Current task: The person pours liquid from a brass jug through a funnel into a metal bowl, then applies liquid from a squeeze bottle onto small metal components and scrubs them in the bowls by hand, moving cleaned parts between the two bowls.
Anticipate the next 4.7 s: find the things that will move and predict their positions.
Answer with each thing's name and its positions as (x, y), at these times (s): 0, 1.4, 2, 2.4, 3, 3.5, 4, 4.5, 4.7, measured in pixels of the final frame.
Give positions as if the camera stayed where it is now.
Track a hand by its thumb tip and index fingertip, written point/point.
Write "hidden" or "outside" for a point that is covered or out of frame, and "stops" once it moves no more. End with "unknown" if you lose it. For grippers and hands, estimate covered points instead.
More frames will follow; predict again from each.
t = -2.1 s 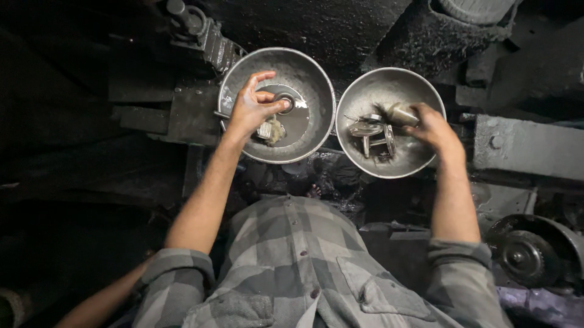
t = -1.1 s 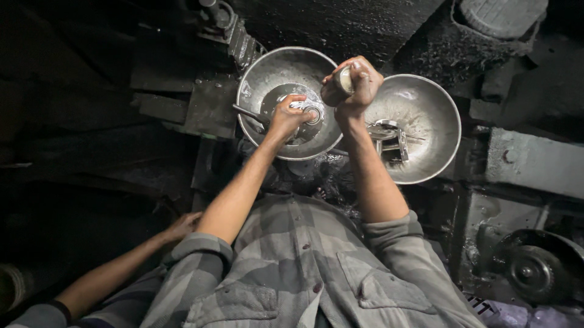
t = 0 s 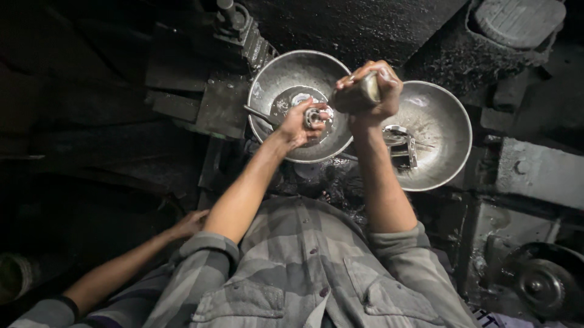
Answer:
small squeeze bottle with nozzle: (357, 94) hidden (344, 74) (362, 83) (358, 86) (340, 92) (319, 106) (318, 113) (318, 113)
small steel ball bearing: (313, 118) (302, 22) (292, 97) (314, 116) (312, 113) (308, 109) (287, 59) (368, 133) (390, 159)
left hand: (313, 97)/(324, 103) (309, 30)/outside (297, 99)/(282, 83) (320, 117)/(306, 104) (316, 108)/(312, 99) (312, 90)/(321, 94) (301, 72)/(299, 57) (372, 143)/(374, 132) (383, 166)/(391, 160)
right hand: (384, 75)/(359, 78) (294, 102)/(292, 82) (364, 52)/(349, 65) (400, 66)/(372, 67) (394, 69)/(367, 69) (362, 73)/(338, 76) (306, 102)/(325, 95) (419, 136)/(422, 131) (402, 160)/(415, 153)

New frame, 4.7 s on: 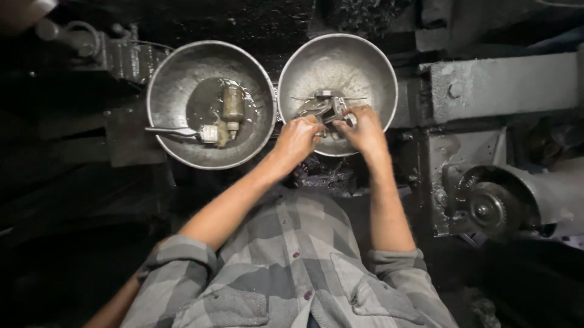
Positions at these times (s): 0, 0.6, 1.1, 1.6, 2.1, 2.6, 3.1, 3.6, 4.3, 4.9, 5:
small squeeze bottle with nozzle: (233, 106) (233, 106) (233, 106) (233, 106) (231, 92) (231, 76) (238, 61) (238, 63) (234, 102) (216, 111) (216, 111)
metal disc with hollow shaft: (347, 118) (360, 112) (366, 113) (295, 108) (178, 107) (184, 112) (217, 110) (219, 111) (145, 101) (167, 116) (174, 114)
left hand: (316, 138)/(321, 129) (307, 133)/(314, 132) (309, 134)/(315, 133) (270, 93)/(300, 95) (145, 102)/(162, 79) (155, 99)/(174, 81) (192, 94)/(209, 82) (196, 96)/(212, 85) (108, 92)/(128, 74) (134, 104)/(157, 89) (142, 101)/(165, 86)
right hand: (335, 124)/(346, 112) (365, 112)/(371, 111) (371, 113)/(376, 112) (314, 97)/(308, 100) (224, 96)/(231, 78) (227, 54)/(232, 48) (273, 28)/(243, 34) (279, 29)/(247, 38) (227, 62)/(231, 74) (351, 100)/(348, 87) (353, 100)/(348, 87)

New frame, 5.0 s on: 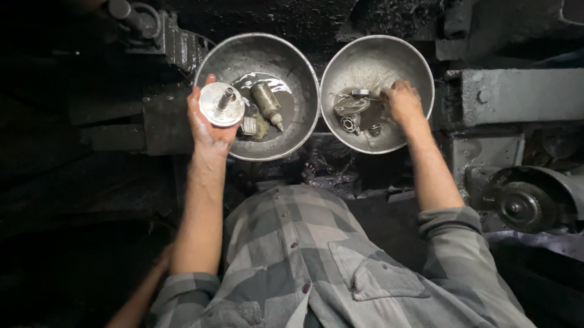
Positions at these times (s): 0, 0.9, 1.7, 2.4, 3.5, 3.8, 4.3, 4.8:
metal disc with hollow shaft: (222, 104) (256, 113) (258, 112) stops
thin metal rod: (365, 97) (333, 104) (292, 107) (275, 104) (282, 104) (287, 101) (266, 113) (299, 77)
left hand: (194, 88)/(213, 76) (233, 94)/(251, 86) (238, 94)/(253, 87) (238, 91)/(255, 83) (230, 93)/(247, 79) stops
right hand: (386, 101)/(381, 89) (380, 71)/(384, 61) (343, 62)/(346, 56) (307, 76)/(303, 69) (301, 81)/(298, 74) (282, 97)/(278, 90) (285, 99)/(277, 95) (294, 76)/(293, 68)

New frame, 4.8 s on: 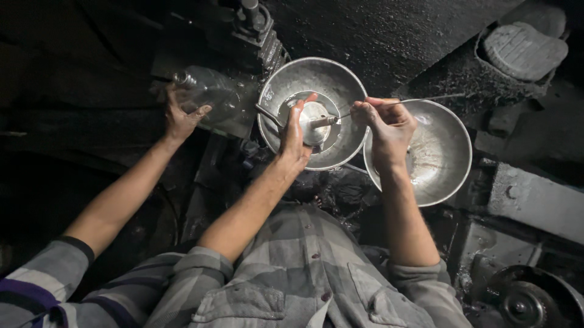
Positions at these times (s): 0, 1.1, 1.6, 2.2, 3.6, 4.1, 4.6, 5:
metal disc with hollow shaft: (315, 124) (309, 125) (314, 128) (317, 124) (304, 111) (305, 109) (324, 111) (334, 115)
thin metal rod: (394, 103) (372, 129) (357, 120) (375, 108) hidden (345, 111) hidden hidden
left hand: (299, 100)/(316, 94) (297, 103)/(315, 98) (298, 107)/(315, 100) (303, 103)/(320, 98) (294, 90)/(309, 93) (288, 91)/(306, 84) (304, 89)/(326, 80) (315, 90)/(342, 91)
right hand: (367, 107)/(368, 100) (352, 126)/(346, 128) (341, 126)/(340, 110) (368, 112)/(367, 104) (390, 77)/(391, 79) (339, 113)/(343, 108) (349, 92)/(335, 84) (332, 102)/(324, 87)

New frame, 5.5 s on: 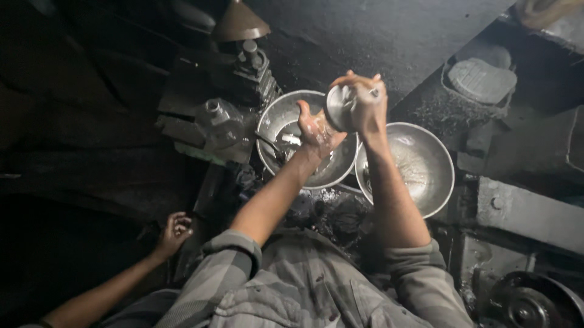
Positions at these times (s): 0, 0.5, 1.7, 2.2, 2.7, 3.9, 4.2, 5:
small squeeze bottle with nozzle: hidden hidden (316, 147) (373, 99) (351, 113) (343, 122) (365, 122) (362, 132)
metal disc with hollow shaft: (343, 107) (361, 108) (284, 126) (302, 136) (308, 136) (308, 136) (310, 140) (322, 146)
left hand: (294, 97)/(345, 86) (279, 101)/(311, 95) (277, 103)/(287, 106) (294, 114)/(308, 118) (299, 113)/(312, 118) (300, 116)/(308, 124) (314, 135)/(318, 137) (325, 151)/(325, 155)
right hand: (355, 84)/(334, 85) (377, 95)/(356, 87) (319, 144)/(338, 118) (371, 117)/(373, 87) (348, 129)/(348, 101) (338, 122)/(341, 110) (358, 138)/(363, 109) (349, 140)/(357, 126)

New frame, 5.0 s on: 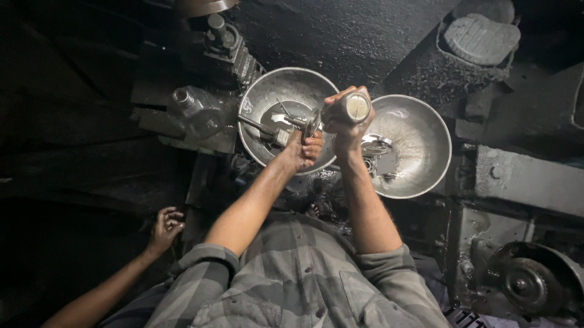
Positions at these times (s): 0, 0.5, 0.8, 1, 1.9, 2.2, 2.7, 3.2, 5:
small squeeze bottle with nozzle: (347, 110) (343, 109) (378, 97) (358, 101) (424, 141) (407, 147) (400, 152) stops
metal disc with hollow shaft: (310, 126) (311, 126) (311, 121) (305, 119) (295, 45) (315, 116) (379, 123) (381, 127) (375, 128)
left hand: (314, 130)/(313, 135) (315, 133)/(314, 135) (307, 112)/(296, 114) (310, 112)/(301, 116) (286, 57)/(275, 33) (325, 115)/(318, 105) (380, 126)/(388, 111) (381, 131)/(386, 119) outside
right hand: (334, 120)/(342, 105) (334, 117)/(339, 105) (360, 108)/(378, 84) (351, 92)/(358, 85) (411, 134)/(434, 130) (396, 151)/(425, 136) (393, 161)/(407, 145) (395, 161)/(407, 148) (372, 167)/(370, 162)

